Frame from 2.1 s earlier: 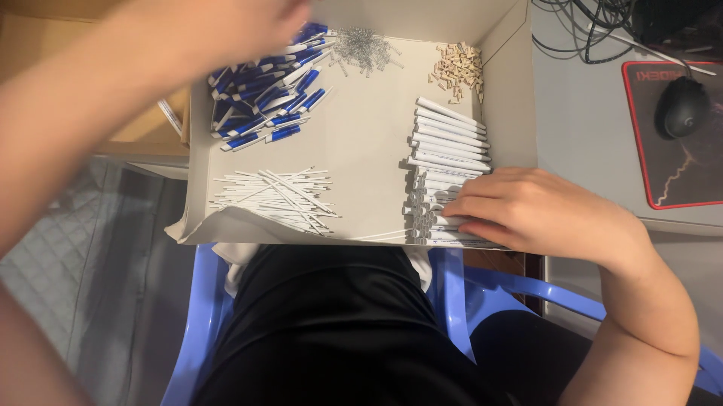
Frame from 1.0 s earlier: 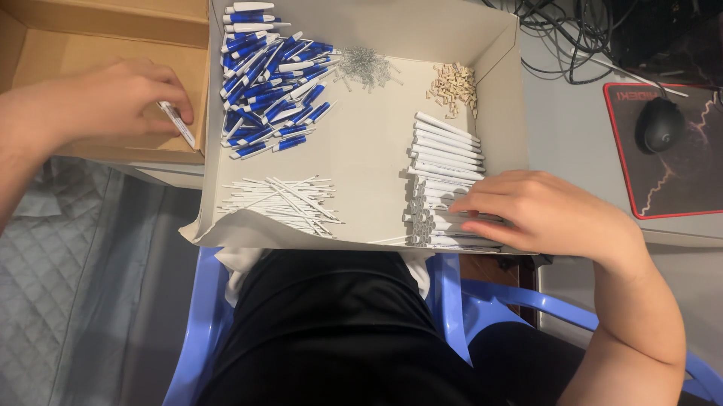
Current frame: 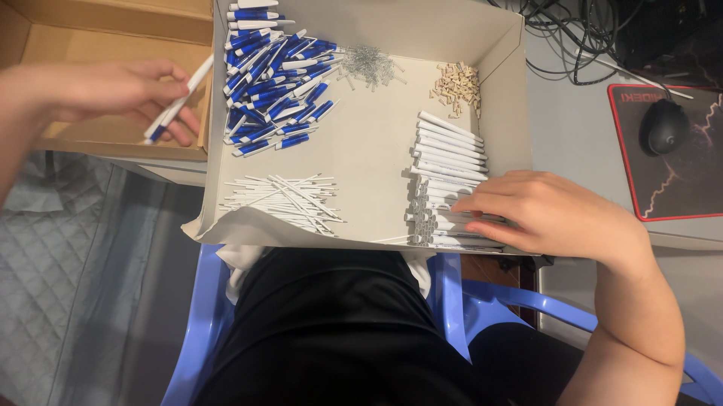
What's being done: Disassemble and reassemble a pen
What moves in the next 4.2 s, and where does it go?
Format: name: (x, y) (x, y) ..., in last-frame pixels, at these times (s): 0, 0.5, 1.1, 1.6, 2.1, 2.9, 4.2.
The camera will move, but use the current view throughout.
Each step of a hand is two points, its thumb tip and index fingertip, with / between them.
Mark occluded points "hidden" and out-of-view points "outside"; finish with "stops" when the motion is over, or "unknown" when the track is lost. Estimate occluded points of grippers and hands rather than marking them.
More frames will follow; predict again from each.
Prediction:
white pen barrel: (190, 86) (85, 70) (237, 26) (397, 156) (407, 156) (415, 155) (410, 166)
blue pen cap with white clip: (157, 129) (32, 107) hidden hidden (355, 151) (361, 151) (357, 164)
left hand: (191, 86)/(185, 102) (83, 71)/(88, 80) (158, 52)/(164, 56) (371, 160)/(376, 158) (340, 164)/(358, 146) (356, 153)/(364, 155) (360, 168)/(348, 172)
right hand: (470, 232)/(455, 213) (468, 233)/(453, 214) (460, 186)/(454, 175) (414, 167)/(411, 154) (452, 163)/(443, 166) (445, 164)/(444, 176) (448, 153)/(476, 186)

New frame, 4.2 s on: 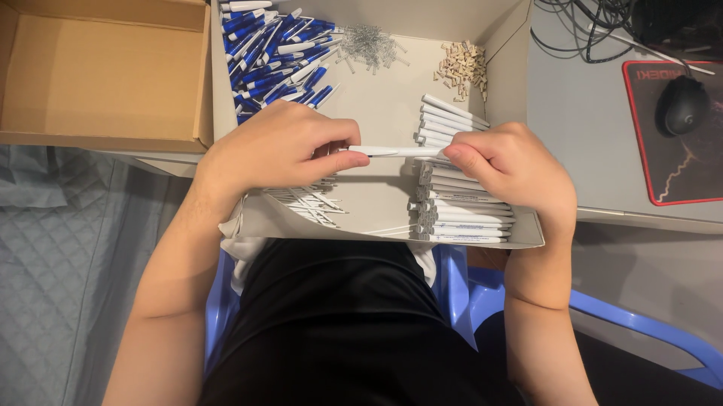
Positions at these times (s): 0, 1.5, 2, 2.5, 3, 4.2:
blue pen cap with white clip: (357, 151) (358, 141) (364, 146) (356, 130) (360, 138) (361, 138)
left hand: (360, 156)/(348, 160) (362, 150)/(373, 136) (359, 141)/(353, 159) (360, 150)/(372, 127) (360, 144)/(362, 143) (361, 144)/(365, 142)
right hand: (452, 138)/(482, 172) (452, 139)/(467, 174) (446, 145)/(441, 161) (452, 143)/(446, 167) (446, 149)/(448, 158) (445, 155)/(442, 149)

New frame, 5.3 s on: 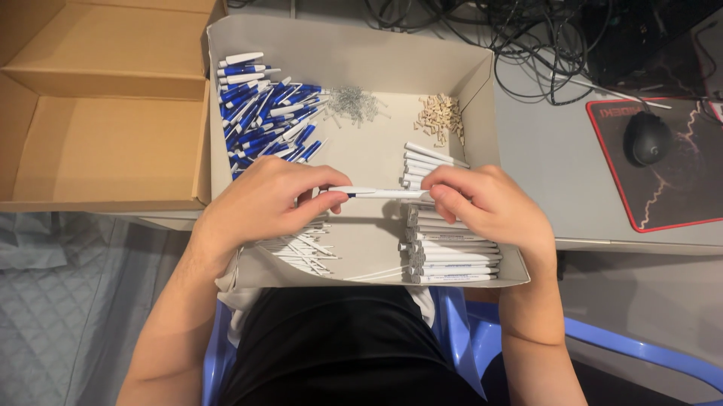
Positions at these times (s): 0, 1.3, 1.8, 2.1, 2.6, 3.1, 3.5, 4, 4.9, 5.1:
white pen barrel: (396, 194) (400, 189) (398, 193) (400, 189) (399, 190) (399, 190) (400, 190) (404, 188) (426, 179) (428, 180)
blue pen cap with white clip: (343, 193) (343, 188) (344, 190) (346, 189) (345, 190) (344, 188) (345, 189) (347, 187) (322, 169) (314, 159)
left hand: (339, 196)/(348, 197) (335, 192)/(349, 193) (335, 194)/(348, 197) (333, 193)/(348, 194) (334, 194)/(349, 195) (334, 192)/(349, 194) (336, 193)/(349, 194) (333, 192)/(346, 190) (320, 185)/(327, 170) (317, 177)/(318, 154)
right hand: (435, 186)/(427, 199) (434, 194)/(431, 190) (435, 187)/(433, 206) (435, 193)/(430, 193) (433, 188)/(421, 194) (431, 188)/(414, 188) (430, 189)/(415, 192) (434, 192)/(421, 187) (448, 187)/(445, 180) (448, 187)/(442, 180)

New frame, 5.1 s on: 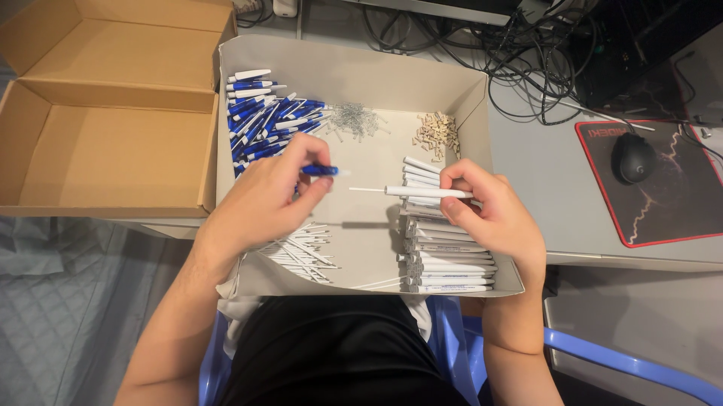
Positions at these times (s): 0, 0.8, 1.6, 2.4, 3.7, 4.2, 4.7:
white pen barrel: (429, 193) (420, 202) (425, 200) (421, 206) (446, 265) (451, 277) hidden
blue pen cap with white clip: (320, 170) (318, 208) (269, 216) (294, 221) (365, 117) (377, 124) (371, 188)
thin white ink refill: (367, 189) (358, 203) (317, 213) hidden hidden hidden hidden
left hand: (322, 188)/(324, 165) (319, 205)/(333, 199) (252, 216)/(265, 217) (279, 222)/(284, 218) (350, 114)/(341, 113) (369, 133)/(376, 123) (370, 201)/(378, 195)
right hand: (448, 200)/(443, 193) (447, 207)/(438, 204) (448, 206)/(436, 206) (448, 207)/(438, 210) (479, 268)/(465, 255) (475, 284)/(484, 278) (447, 246)/(437, 222)

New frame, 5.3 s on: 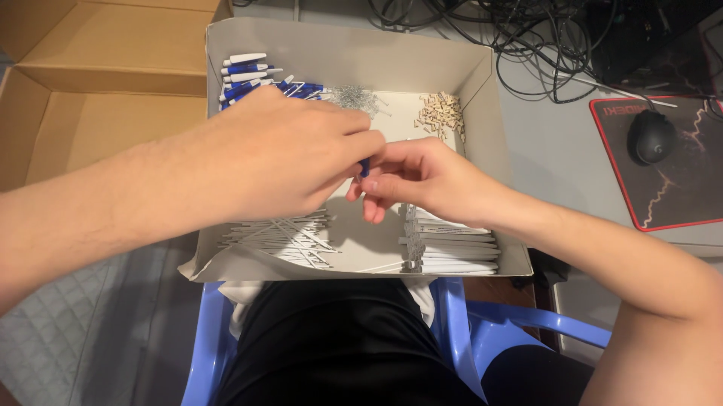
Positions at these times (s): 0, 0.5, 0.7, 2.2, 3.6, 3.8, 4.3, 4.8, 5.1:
blue pen cap with white clip: (364, 166) (362, 181) (367, 172) (368, 167) (345, 133) (267, 76) (257, 62) hidden hidden
small beige clicker piece: hidden hidden hidden hidden (400, 141) (434, 79) hidden hidden hidden
left hand: (342, 172)/(347, 164) (365, 172)/(359, 187) (365, 169)/(356, 179) (381, 152)/(392, 157) (357, 125)/(358, 126) (301, 91)/(304, 92) (232, 64)/(258, 64) (275, 99)/(266, 78) (243, 142)/(231, 122)
right hand: (365, 187)/(352, 193) (364, 193)/(348, 194) (366, 188)/(351, 188) (375, 187)/(365, 199) (400, 148)/(396, 157) (444, 90)/(442, 98) (475, 85)/(465, 93) (457, 119)/(454, 129) (502, 177)/(511, 154)

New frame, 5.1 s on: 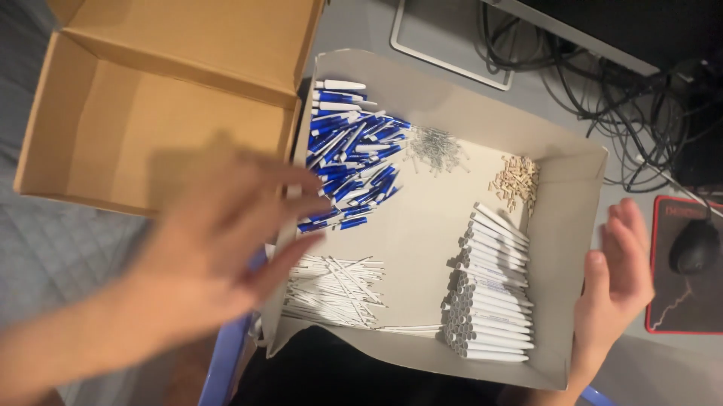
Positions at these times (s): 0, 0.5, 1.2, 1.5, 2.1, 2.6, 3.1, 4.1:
grey cardboard tray of pen parts: (432, 220) (425, 224) (419, 229) (408, 226) stops
left hand: (324, 224)/(314, 204) (283, 269)/(330, 258) (289, 279)/(312, 268) (325, 250)/(356, 261) (298, 258)/(311, 284) (303, 265)/(311, 289) (306, 264)/(308, 289) (411, 263)/(412, 267)
right hand: (592, 251)/(606, 224) (570, 261)/(574, 231) (571, 234)/(572, 202) (565, 193)/(545, 190) (475, 208)/(472, 201) (469, 216)/(462, 200) (471, 211)/(458, 189) (474, 289)/(458, 284)

